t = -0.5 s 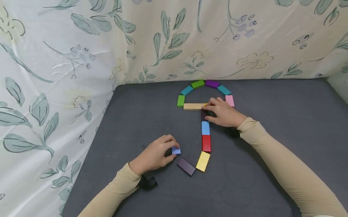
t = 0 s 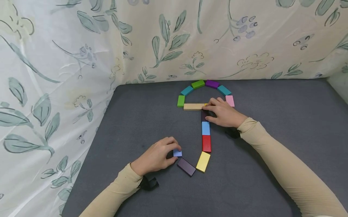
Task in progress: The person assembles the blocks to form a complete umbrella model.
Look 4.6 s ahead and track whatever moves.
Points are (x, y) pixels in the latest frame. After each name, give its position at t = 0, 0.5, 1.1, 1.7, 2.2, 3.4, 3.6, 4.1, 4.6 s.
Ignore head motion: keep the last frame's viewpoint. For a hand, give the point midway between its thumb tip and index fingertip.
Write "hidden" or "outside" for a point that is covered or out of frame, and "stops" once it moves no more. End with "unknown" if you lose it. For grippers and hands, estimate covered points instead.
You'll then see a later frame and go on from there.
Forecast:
left hand: (180, 156) (180, 157) (180, 157) (172, 141) (173, 111) unknown

